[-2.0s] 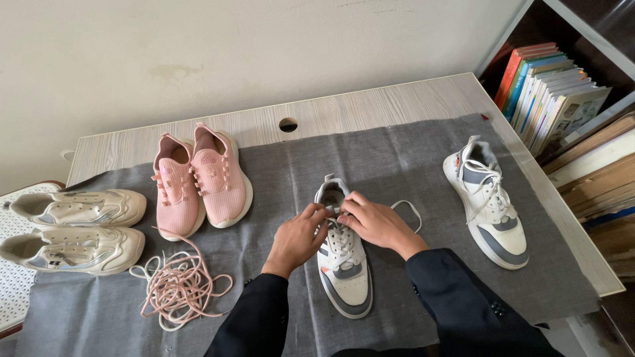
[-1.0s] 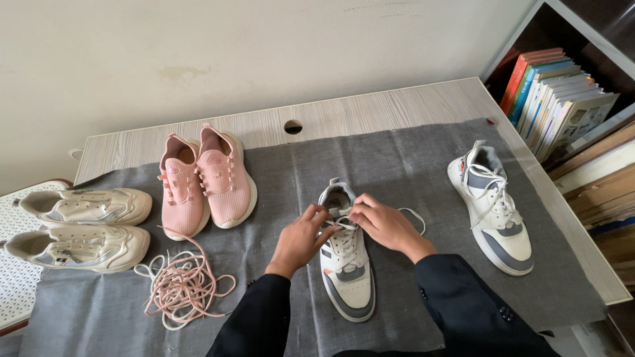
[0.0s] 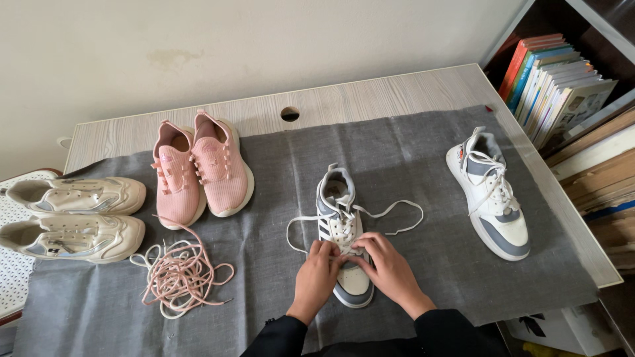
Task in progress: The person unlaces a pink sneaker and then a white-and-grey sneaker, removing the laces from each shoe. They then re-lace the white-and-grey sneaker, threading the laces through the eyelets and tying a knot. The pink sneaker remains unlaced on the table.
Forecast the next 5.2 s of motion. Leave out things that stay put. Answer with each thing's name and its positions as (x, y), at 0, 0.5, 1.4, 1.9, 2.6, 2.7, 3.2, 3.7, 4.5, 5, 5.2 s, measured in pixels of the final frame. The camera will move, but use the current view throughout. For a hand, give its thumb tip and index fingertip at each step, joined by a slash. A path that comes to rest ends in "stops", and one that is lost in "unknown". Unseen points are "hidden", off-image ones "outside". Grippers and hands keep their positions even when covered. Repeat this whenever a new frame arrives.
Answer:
white shoelace: (344, 230) (339, 229) (338, 238) (344, 226) (354, 224) (354, 225) (350, 226) (351, 226) (354, 225) (357, 232) (358, 236)
left hand: (344, 256)/(336, 253) (346, 256)/(343, 250) (345, 263)/(340, 261) (348, 251)/(341, 247) (348, 224)/(349, 222) (349, 224)/(350, 224) (362, 252)/(362, 240) (350, 224)/(354, 229) (355, 236)/(358, 232) (348, 230)/(356, 237) (350, 234)/(353, 233)
right hand: (353, 262)/(357, 248) (346, 263)/(362, 241) (351, 261)/(357, 244) (340, 240)/(347, 238) (361, 235)/(356, 226) (363, 236)/(357, 227) (354, 227)/(359, 226) (359, 244)/(361, 246) (362, 225)/(363, 233) (367, 261)/(373, 268) (375, 226)/(355, 231)

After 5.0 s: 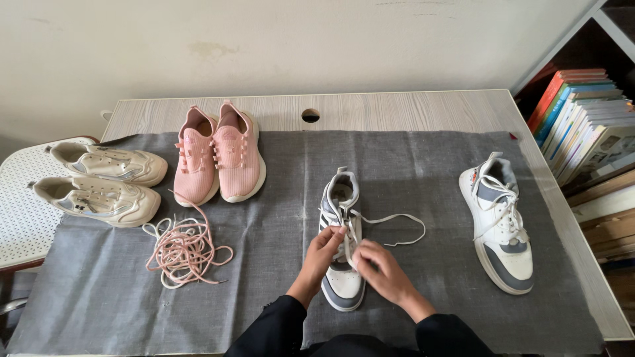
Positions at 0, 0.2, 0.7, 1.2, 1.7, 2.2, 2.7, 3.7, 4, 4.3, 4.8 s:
white shoelace: (349, 232) (349, 236) (351, 235) (356, 242) (362, 240) (350, 245) (353, 237) (346, 238) (344, 237) (342, 244) (348, 231)
left hand: (342, 229)/(348, 237) (342, 233)/(347, 233) (341, 243)/(345, 237) (343, 239)/(346, 233) (350, 241)/(348, 231) (344, 224)/(333, 210) (336, 225)/(340, 215) (337, 227)/(339, 230) (324, 230)/(331, 235) (332, 237)/(338, 238) (339, 235)/(344, 239)
right hand: (354, 262)/(360, 269) (367, 229)/(348, 231) (352, 232)/(351, 237) (357, 262)/(367, 270) (372, 244)/(376, 240) (344, 214)/(353, 206) (356, 214)/(357, 209) (357, 217)/(357, 212) (355, 217)/(357, 214) (346, 226)/(344, 224) (333, 274)/(329, 270)

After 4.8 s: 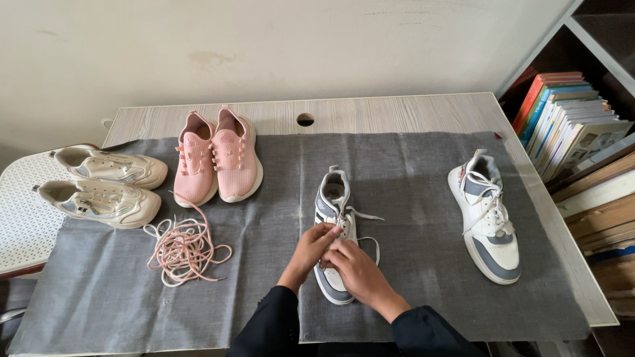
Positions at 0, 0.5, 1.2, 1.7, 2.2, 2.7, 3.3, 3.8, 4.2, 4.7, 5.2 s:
white shoelace: (343, 224) (341, 229) (338, 230) (340, 230) (338, 231) (339, 228) (339, 234) (341, 242) (340, 240) stops
left hand: (335, 228)/(340, 233) (338, 238)/(339, 241) (332, 230)/(339, 227) (334, 233)/(336, 233) (337, 242)/(337, 246) (337, 233)/(341, 235) (328, 229)/(333, 236) (336, 218)/(338, 200) (333, 218)/(324, 213) (328, 223)/(340, 214) (329, 227)/(338, 225)
right hand: (330, 264)/(326, 261) (345, 228)/(343, 219) (333, 246)/(342, 246) (349, 234)/(340, 241) (340, 224)/(338, 225) (336, 243)/(343, 247) (344, 254)/(349, 258) (347, 216)/(343, 200) (343, 211)/(348, 206) stops

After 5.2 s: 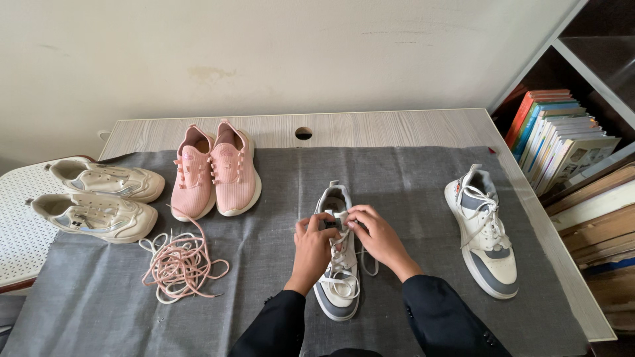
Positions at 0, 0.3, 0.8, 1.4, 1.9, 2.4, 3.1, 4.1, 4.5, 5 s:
white shoelace: (341, 250) (343, 250) (336, 257) (336, 257) (346, 255) (341, 251) (343, 266) (345, 247) (345, 248) (338, 252)
left hand: (329, 241)/(338, 240) (336, 254)/(340, 239) (327, 250)/(335, 251) (333, 245)/(340, 248) (351, 280)/(352, 280) (338, 249)/(345, 257) (337, 265)/(335, 266) (333, 247)/(330, 238) (333, 240)/(327, 231) (337, 238)/(328, 238)
right hand: (348, 224)/(348, 224) (344, 225)/(342, 221) (341, 240)/(337, 229) (337, 279)/(328, 274) (351, 239)/(343, 247) (340, 269)/(348, 281) (345, 246)/(349, 242) (402, 220)/(395, 213) (364, 242)/(365, 231) (345, 255)/(346, 240)

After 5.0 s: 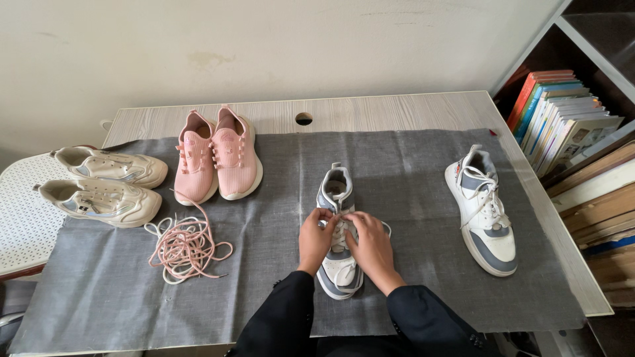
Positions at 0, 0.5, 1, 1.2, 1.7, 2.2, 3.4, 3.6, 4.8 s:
white shoelace: (339, 230) (339, 228) (336, 228) (332, 229) (330, 226) (329, 221) (328, 226) (331, 232) (333, 233)
left hand: (337, 216)/(329, 217) (331, 219)/(322, 218) (328, 222)/(334, 221) (318, 222)/(328, 224) (291, 217)/(301, 238) (282, 231)/(267, 215) (293, 227)/(313, 230) (303, 232)/(310, 226) (308, 225)/(302, 210)
right hand: (345, 233)/(347, 218) (336, 238)/(347, 216) (337, 237)/(349, 215) (337, 238)/(348, 216) (336, 238)/(347, 217) (338, 237)/(349, 216) (306, 258)/(297, 258) (312, 259)/(299, 253) (336, 235)/(340, 234)

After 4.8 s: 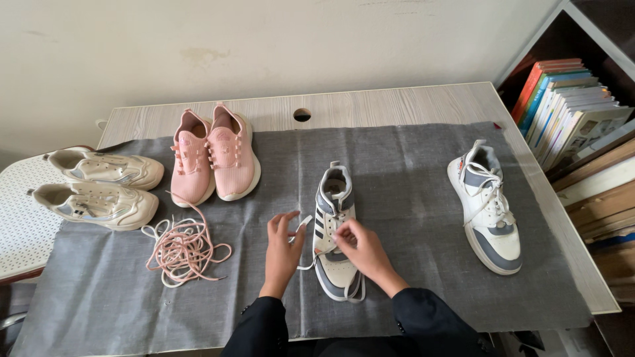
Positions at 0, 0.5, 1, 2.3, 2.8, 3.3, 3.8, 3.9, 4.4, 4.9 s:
white shoelace: (329, 235) (334, 237) (335, 230) (347, 224) (349, 222) (344, 220) (342, 226) (342, 226) (347, 226) (352, 217)
left hand: (304, 227)/(298, 212) (335, 211)/(326, 201) (323, 213)/(326, 209) (339, 220)/(337, 215) (356, 225)/(356, 218) (342, 225)/(341, 215) (340, 220)/(337, 217) (338, 217)/(336, 213) (351, 215)/(351, 209) (347, 223)/(348, 221)
right hand: (333, 236)/(337, 236) (342, 229)/(339, 217) (344, 218)/(343, 211) (373, 203)/(359, 213) (350, 227)/(351, 221) (360, 212)/(353, 213) (343, 231)/(348, 228) (341, 242)/(353, 240) (346, 223)/(348, 217) (387, 195)/(373, 201)

